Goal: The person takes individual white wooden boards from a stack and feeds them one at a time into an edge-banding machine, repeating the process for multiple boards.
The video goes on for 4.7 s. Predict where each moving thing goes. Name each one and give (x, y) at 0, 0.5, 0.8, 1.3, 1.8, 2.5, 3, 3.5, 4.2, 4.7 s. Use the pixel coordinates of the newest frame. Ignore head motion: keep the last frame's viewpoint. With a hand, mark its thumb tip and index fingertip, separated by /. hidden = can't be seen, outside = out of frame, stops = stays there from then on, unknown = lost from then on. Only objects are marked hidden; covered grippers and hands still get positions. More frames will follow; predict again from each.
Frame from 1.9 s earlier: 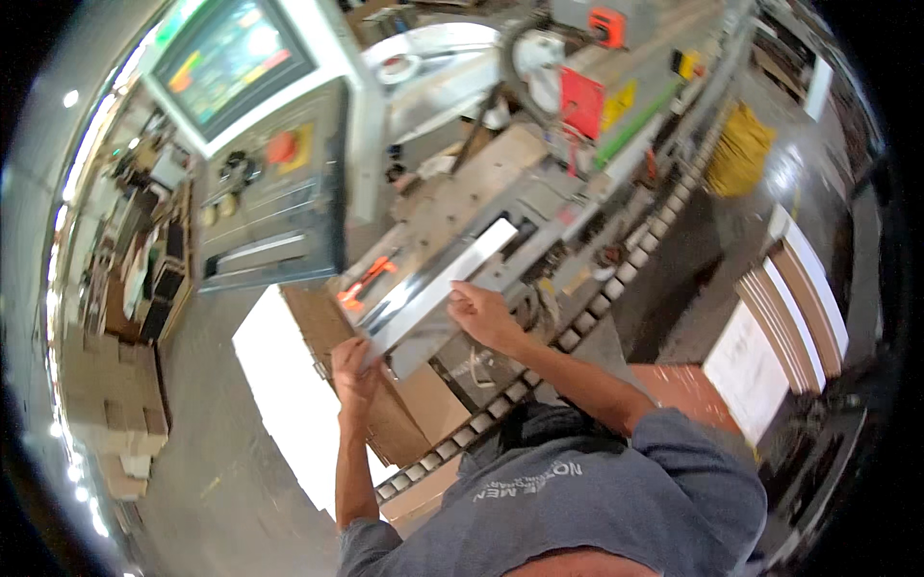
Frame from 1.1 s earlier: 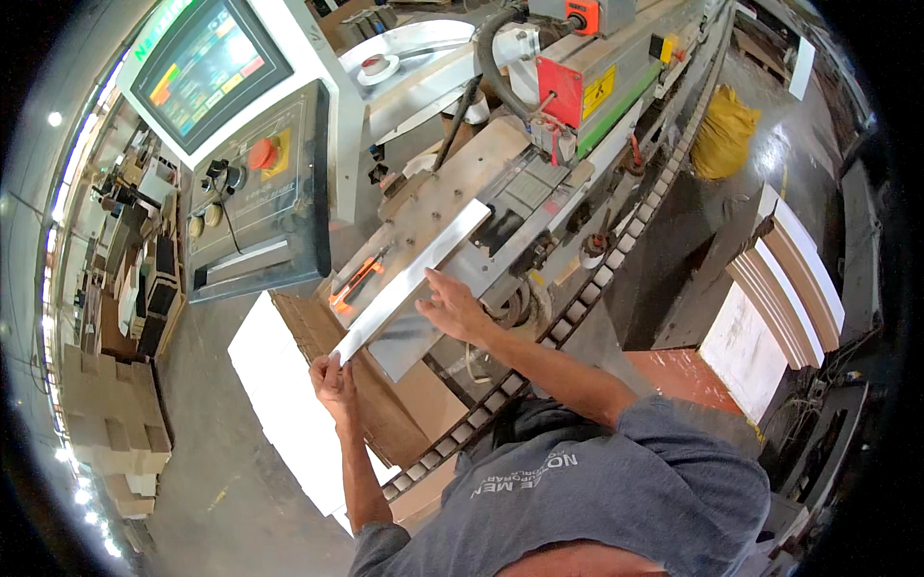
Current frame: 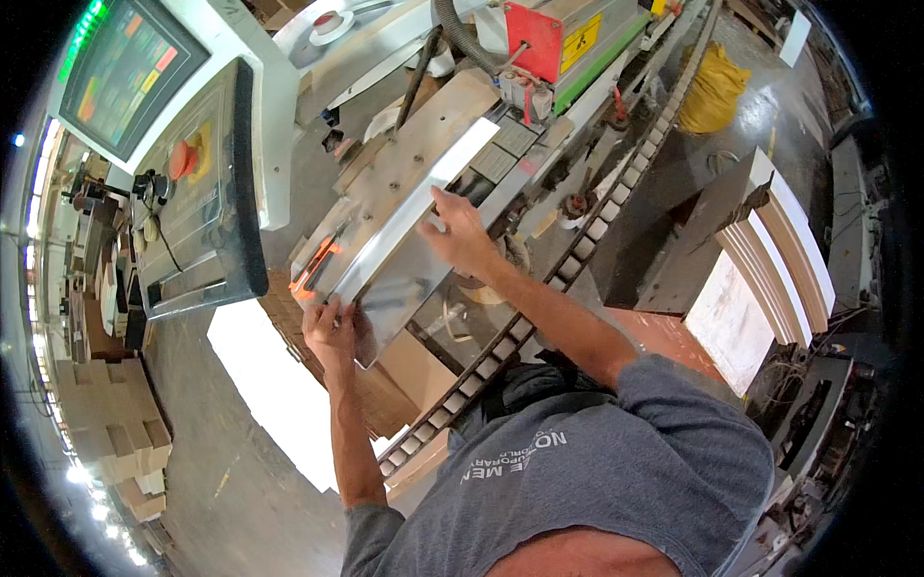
white wooden board: (414, 208) (444, 164) (448, 143) hidden hidden hidden hidden hidden hidden hidden
white wooden board: hidden hidden (792, 273) (788, 276) (716, 279) (427, 243) (391, 237) (404, 219) (457, 168) (476, 145)
left hand: (348, 307)/(337, 298) (388, 237)/(376, 228) (420, 191)/(404, 181) (476, 222)/(475, 206) (615, 286)/(618, 252) (374, 321)/(362, 304) (338, 328)/(327, 317) (340, 315)/(334, 308) (388, 246)/(384, 248) (434, 180)/(427, 176)
right hand: (422, 224)/(435, 185) (464, 183)/(466, 154) (610, 248)/(613, 216) (766, 272)/(776, 253) (691, 294)/(691, 270) (435, 284)/(430, 249) (393, 265)/(406, 227) (391, 258)/(412, 217) (441, 183)/(458, 159) (560, 253)/(559, 225)

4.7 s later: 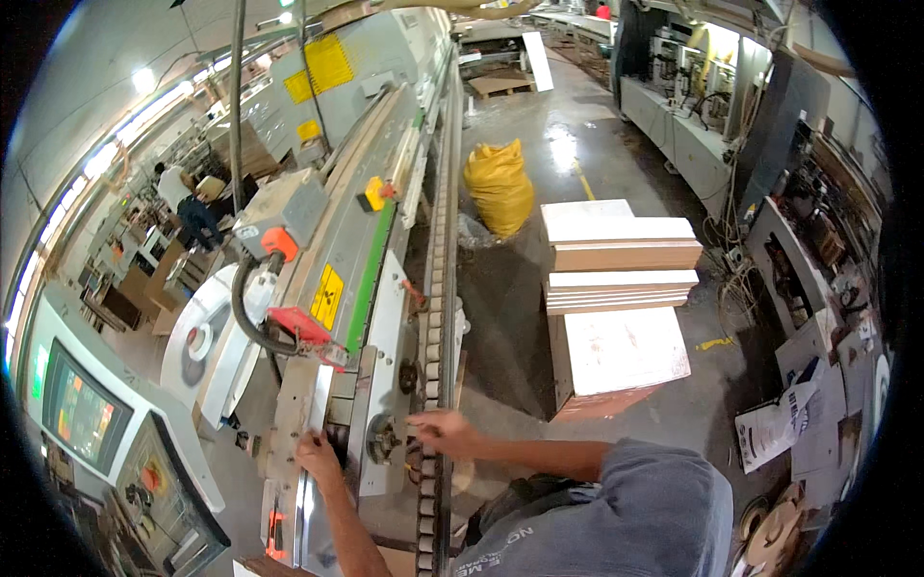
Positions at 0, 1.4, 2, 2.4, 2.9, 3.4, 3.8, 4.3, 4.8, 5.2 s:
white wooden board: (622, 277) (526, 371) (325, 486) (307, 481) (306, 480) (308, 444) (315, 417) (353, 380) hidden hidden
left hand: (321, 434)/(314, 433) (455, 435)/(442, 411) (343, 566)/(325, 557) (324, 554)/(311, 549) (315, 557)/(304, 554) (317, 524)/(308, 522) (319, 477)/(313, 476) (364, 408)/(355, 401) (536, 319)/(523, 306) (553, 315)/(549, 307)
right hand: (425, 432)/(411, 415) (554, 378)/(536, 356) (361, 517)/(336, 499) (331, 501)/(320, 476) (321, 504)/(317, 474) (320, 466)/(320, 437) (324, 420)/(327, 394) (530, 391)/(522, 382) (683, 304)/(687, 291) (679, 312)/(678, 304)

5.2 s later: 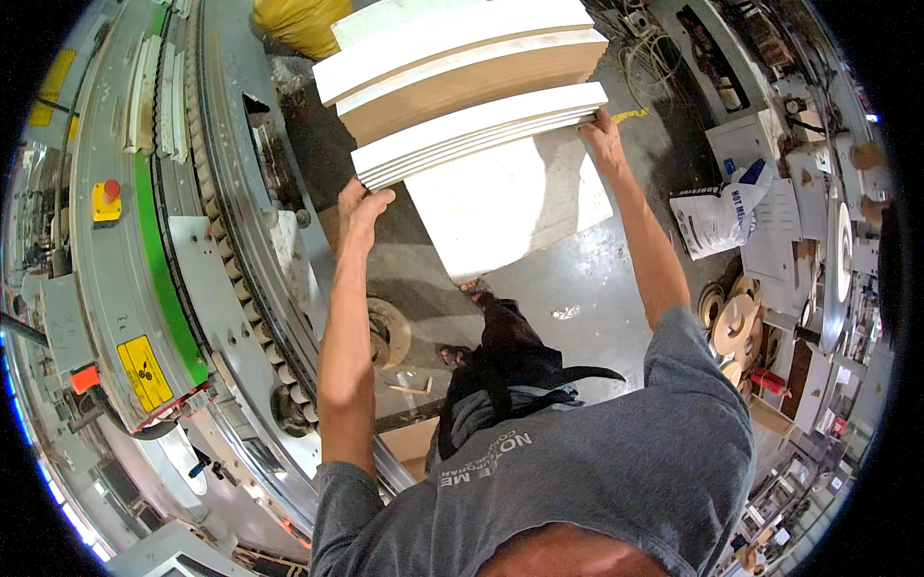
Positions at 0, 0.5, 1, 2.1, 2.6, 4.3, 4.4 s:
bundle of white boards: (479, 131) (496, 172) (476, 181) stops
white wooden board: hidden hidden (483, 164) (356, 414) (285, 475) (224, 407) (223, 404)
left hand: (392, 190)/(385, 177) (407, 225)/(397, 209) (365, 278)/(333, 256) (364, 450)/(338, 443) (335, 514)/(321, 517) (245, 430)/(237, 431) (243, 426)/(234, 427)
right hand: (585, 126)/(582, 112) (594, 165)/(600, 144) (544, 163)/(532, 135) (387, 379)/(348, 389) (317, 487)/(300, 464) (402, 266)/(377, 246) (419, 241)/(394, 216)

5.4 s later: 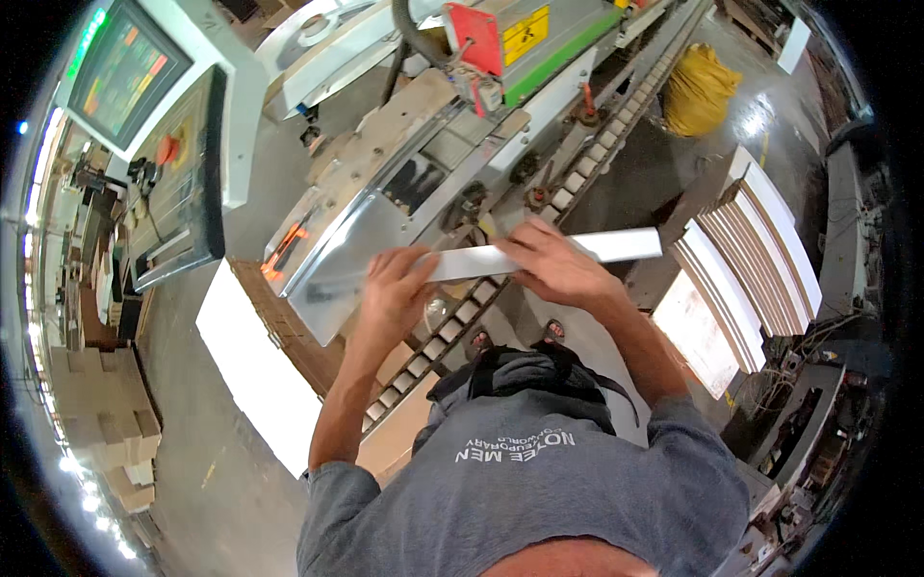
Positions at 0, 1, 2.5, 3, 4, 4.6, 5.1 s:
white wooden board: (527, 255) (344, 222) (430, 137) hidden hidden hidden hidden
white wooden board: hidden hidden hidden (726, 293) (414, 220) (362, 218) (358, 216)
left hand: (433, 287)/(436, 258) (304, 310)/(292, 299) (397, 177)/(387, 172) (451, 170)/(447, 155) (338, 315)/(332, 296) (305, 303)/(293, 295) (302, 306)/(293, 297)
right hand: (521, 276)/(499, 241) (357, 248)/(367, 214) (556, 237)/(555, 210) (716, 308)/(728, 284) (395, 262)/(375, 240) (360, 250)/(369, 222) (353, 255)/(363, 224)

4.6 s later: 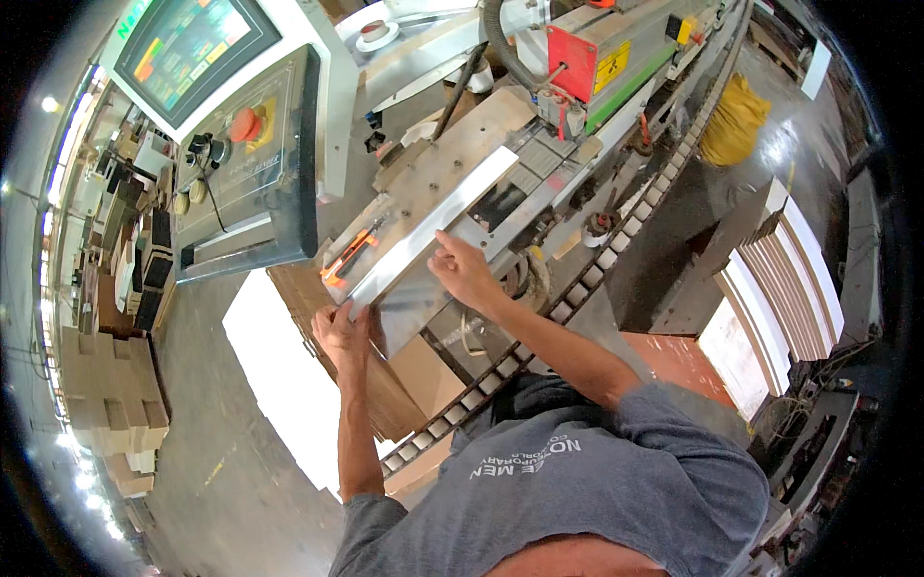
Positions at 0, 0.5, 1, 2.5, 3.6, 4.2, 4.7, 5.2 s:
white wooden board: (432, 229) (428, 226) (453, 200) hidden hidden hidden hidden hidden
white wooden board: hidden hidden hidden (745, 316) (448, 239) (428, 228) (434, 220) (465, 186)
left hand: (362, 311)/(350, 303) (358, 314)/(350, 305) (384, 286)/(380, 277) (542, 230)/(546, 217) (387, 315)/(376, 300) (363, 309)/(351, 300) (364, 306)/(355, 295) (410, 259)/(396, 254)
right hand: (430, 261)/(438, 234) (423, 266)/(434, 235) (445, 235)/(459, 201) (744, 330)/(751, 309) (458, 269)/(459, 240) (429, 257)/(442, 225) (425, 257)/(440, 221) (464, 205)/(482, 180)

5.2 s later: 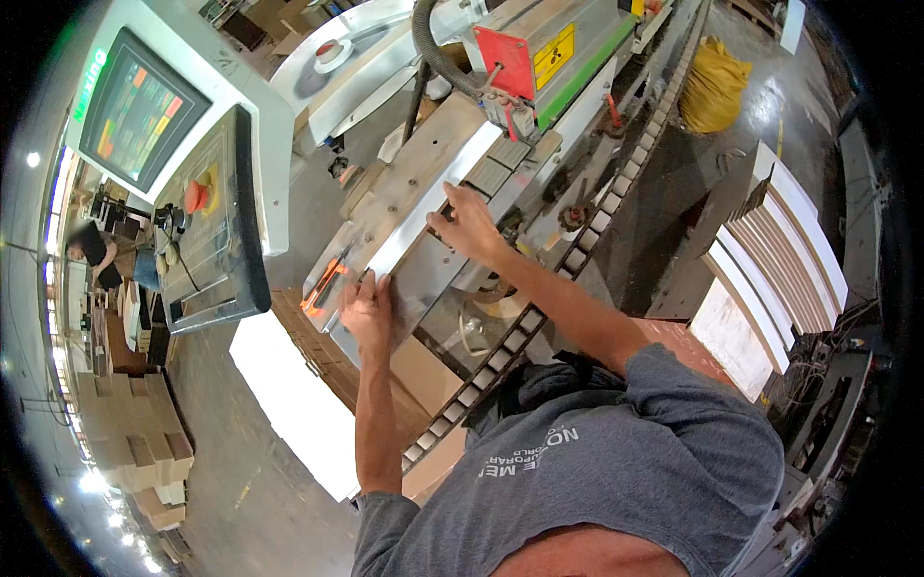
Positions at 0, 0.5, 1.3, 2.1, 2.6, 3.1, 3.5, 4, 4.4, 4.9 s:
white wooden board: (430, 199) (443, 167) hidden hidden hidden hidden hidden hidden hidden hidden
white wooden board: (752, 304) (752, 304) (750, 308) (453, 267) (405, 248) (389, 253) (396, 248) (418, 216) (455, 184) (469, 157)
left hand: (385, 278)/(371, 274) (421, 211)/(409, 204) (539, 245)/(540, 224) (383, 347)/(371, 328) (364, 324)/(355, 315) (347, 328)/(334, 321) (347, 330)/(336, 323) (364, 302)/(353, 296) (406, 253)/(393, 247) (436, 189)/(422, 184)
right hand: (429, 220)/(448, 190) (544, 247)/(543, 220) (726, 299)/(736, 280) (453, 311)/(442, 283) (411, 273)/(421, 240) (395, 277)/(410, 241) (392, 279)/(407, 242) (414, 244)/(433, 207) (460, 192)/(472, 165) (673, 268)/(680, 243)

